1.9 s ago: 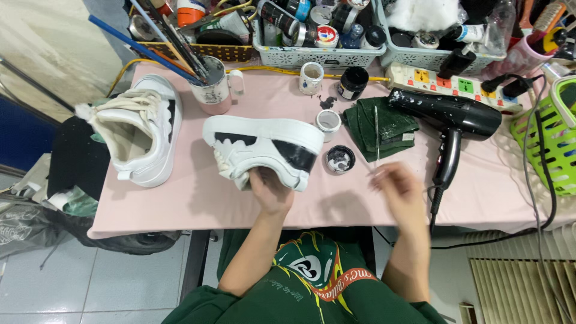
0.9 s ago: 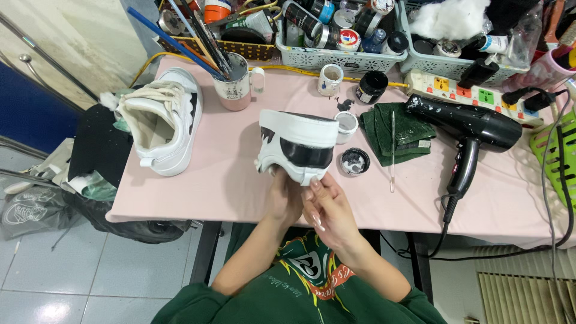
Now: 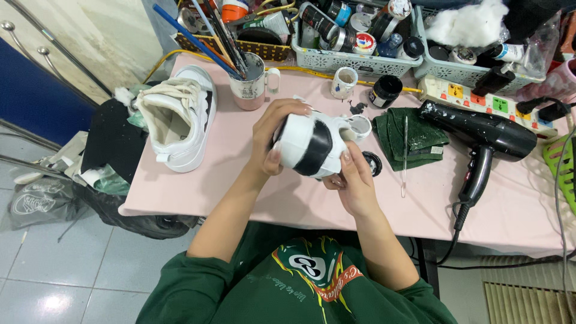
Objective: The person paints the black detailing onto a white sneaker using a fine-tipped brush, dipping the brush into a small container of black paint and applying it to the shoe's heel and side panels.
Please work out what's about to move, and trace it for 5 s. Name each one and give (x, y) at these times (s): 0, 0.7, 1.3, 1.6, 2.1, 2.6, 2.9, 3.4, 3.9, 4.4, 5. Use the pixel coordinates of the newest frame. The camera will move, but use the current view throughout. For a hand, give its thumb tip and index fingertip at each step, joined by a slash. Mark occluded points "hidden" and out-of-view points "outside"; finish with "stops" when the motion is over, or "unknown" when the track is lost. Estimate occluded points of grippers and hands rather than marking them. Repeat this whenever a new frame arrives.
white sneaker with black panels: (313, 144) (314, 131) (308, 137) (312, 135) stops
thin clear-handled paintbrush: (405, 156) (405, 156) (405, 156) (405, 156) (405, 151) (423, 142) (434, 160) (420, 177) (413, 171) (407, 171) (408, 171)
left hand: (278, 151)/(303, 111) (279, 141)/(282, 121) (280, 157)/(279, 129) (304, 188)/(289, 137) (294, 180)/(289, 146) (295, 180)/(285, 152) (296, 182)/(288, 156) (297, 184)/(291, 158) stops
right hand: (348, 154)/(331, 150) (336, 156)/(326, 157) (330, 165)/(324, 164) (342, 159)/(331, 157) (408, 139)/(416, 138) (419, 148)/(431, 138) (440, 171)/(444, 152) (411, 163)/(409, 160) (388, 166)/(394, 165) (384, 166)/(390, 166) (389, 165)/(396, 168)

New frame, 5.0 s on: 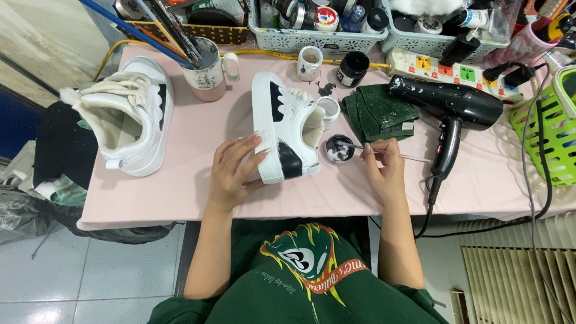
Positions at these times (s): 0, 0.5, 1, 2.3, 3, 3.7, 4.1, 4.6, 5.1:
thin clear-handled paintbrush: (384, 152) (414, 140) (391, 140) (398, 165) (382, 159) (384, 159) (381, 157) stops
left hand: (272, 180)/(264, 153) (271, 177)/(262, 151) (272, 177)/(263, 151) (274, 180)/(280, 152) (273, 173)/(279, 159) stops
right hand: (367, 147)/(373, 149) (397, 131)/(405, 134) (372, 141)/(378, 138) (375, 157)/(385, 154) (349, 155)/(358, 152) (348, 156)/(358, 152) stops

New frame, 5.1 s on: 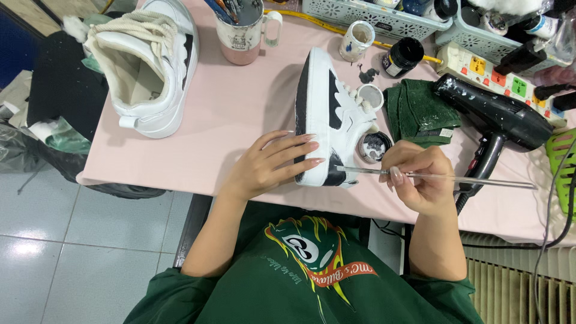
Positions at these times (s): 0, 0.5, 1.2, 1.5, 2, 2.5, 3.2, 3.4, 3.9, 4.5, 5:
white sneaker with black panels: (333, 120) (333, 119) (332, 120) (322, 114) (303, 110) (306, 108) (316, 108) (317, 108) (316, 107) (318, 111) (306, 128)
thin clear-handled paintbrush: (435, 177) (436, 170) (459, 149) (449, 120) (431, 127) (438, 156) (399, 174) (397, 173) (392, 175) (447, 182) (434, 181)
left hand: (302, 168)/(317, 161) (302, 168)/(317, 161) (294, 177)/(314, 139) (277, 166)/(305, 133) (262, 170)/(261, 128) (274, 124)/(265, 110) (294, 137)/(283, 102) (295, 137)/(284, 103) (294, 136)/(283, 102) (291, 129)/(279, 93) (350, 138)/(354, 127)
right hand: (394, 168)/(408, 166) (391, 159)/(406, 158) (441, 136)/(450, 140) (421, 114)/(433, 110) (416, 121)/(424, 121) (412, 142)/(426, 143) (362, 163)/(377, 162) (358, 161)/(373, 158) (352, 162)/(366, 160) (443, 178)/(439, 167) (416, 172)/(424, 168)

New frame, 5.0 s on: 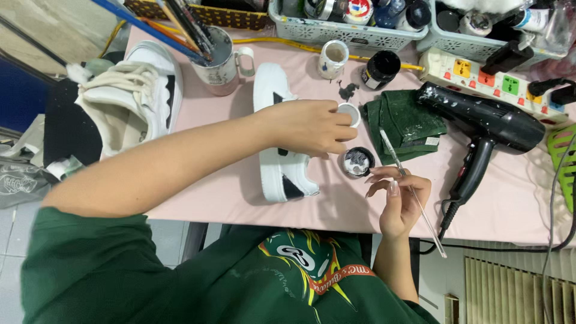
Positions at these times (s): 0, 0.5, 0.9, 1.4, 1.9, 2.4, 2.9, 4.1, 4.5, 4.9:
white sneaker with black panels: (283, 148) (279, 144) (296, 146) (265, 139) (251, 164) (258, 154) (263, 144) stops
thin clear-handled paintbrush: (412, 192) (397, 198) (371, 204) (477, 164) (465, 158) (475, 94) (438, 51) (450, 151) (411, 181) (417, 180)
left hand: (325, 155)/(327, 144) (315, 157)/(313, 144) (321, 142)/(316, 135) (285, 76)/(261, 87) (269, 113)/(262, 122) (284, 87)/(280, 120) (288, 67)/(289, 108) (284, 62)/(294, 97) stops
right hand: (393, 183)/(401, 179) (371, 190)/(386, 187) (334, 185)/(367, 192) (443, 126)/(463, 143) (460, 135)/(439, 142) (507, 99)/(481, 104) (421, 49)/(434, 48) (450, 150)/(461, 152) (395, 175)/(404, 171) (394, 174)/(402, 170)

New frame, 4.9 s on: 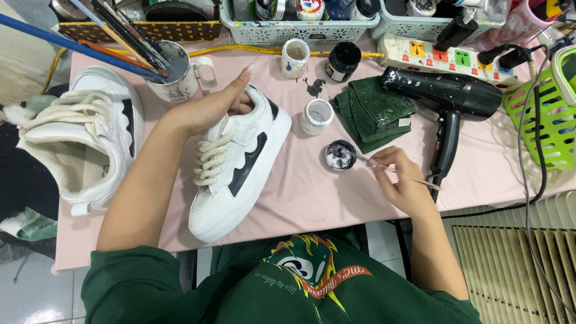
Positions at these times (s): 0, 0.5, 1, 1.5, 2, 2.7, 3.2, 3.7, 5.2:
white sneaker with black panels: (239, 164) (237, 164) (239, 170) (233, 176) (232, 178) stops
thin clear-handled paintbrush: (396, 172) (409, 152) (437, 130) (373, 131) (358, 153) stops
left hand: (245, 74)/(258, 106) (244, 76)/(260, 111) (253, 97)/(257, 122) (261, 131)/(271, 137) (263, 137)/(269, 147) (261, 138)/(266, 151) (261, 138)/(265, 151) (263, 139)/(264, 152) (263, 140)/(269, 150)
right hand: (373, 169)/(380, 164) (393, 144)/(401, 153) (424, 118)/(428, 116) (359, 122)/(367, 122) (336, 149)/(346, 147) (329, 149)/(339, 147) (330, 151)/(339, 148) (330, 152)/(338, 148) (333, 147)/(342, 144)

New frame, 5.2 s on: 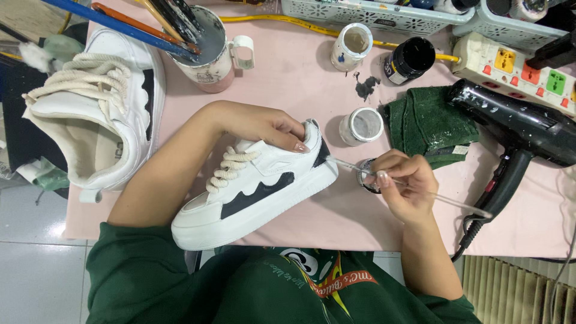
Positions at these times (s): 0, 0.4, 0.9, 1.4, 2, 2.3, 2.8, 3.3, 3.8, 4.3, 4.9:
white sneaker with black panels: (256, 189) (271, 186) (280, 187) (274, 158) (273, 155) (273, 156) (271, 156) (271, 155) (273, 155) (276, 163) (275, 164)
thin clear-handled paintbrush: (409, 187) (500, 177) (533, 208) (485, 197) (462, 186) (462, 188) (466, 189) (468, 191) (569, 157) (454, 206) (500, 214)
left hand: (302, 151)/(304, 159) (291, 162)/(309, 150) (297, 175)/(318, 154) (297, 134)/(311, 120) (298, 133)/(312, 121) (300, 134)/(314, 122) (299, 132)/(311, 122) (300, 133)/(313, 121) (298, 131)/(317, 115) (302, 135)/(321, 116) (303, 136)/(322, 120)
right hand: (380, 174)/(393, 174) (493, 163)/(478, 171) (532, 189)/(568, 190) (423, 163)/(449, 169) (408, 155)/(436, 158) (408, 157)/(434, 160) (409, 158)/(433, 161) (409, 157)/(432, 161) outside (423, 194)/(433, 195) (461, 188)/(475, 192)

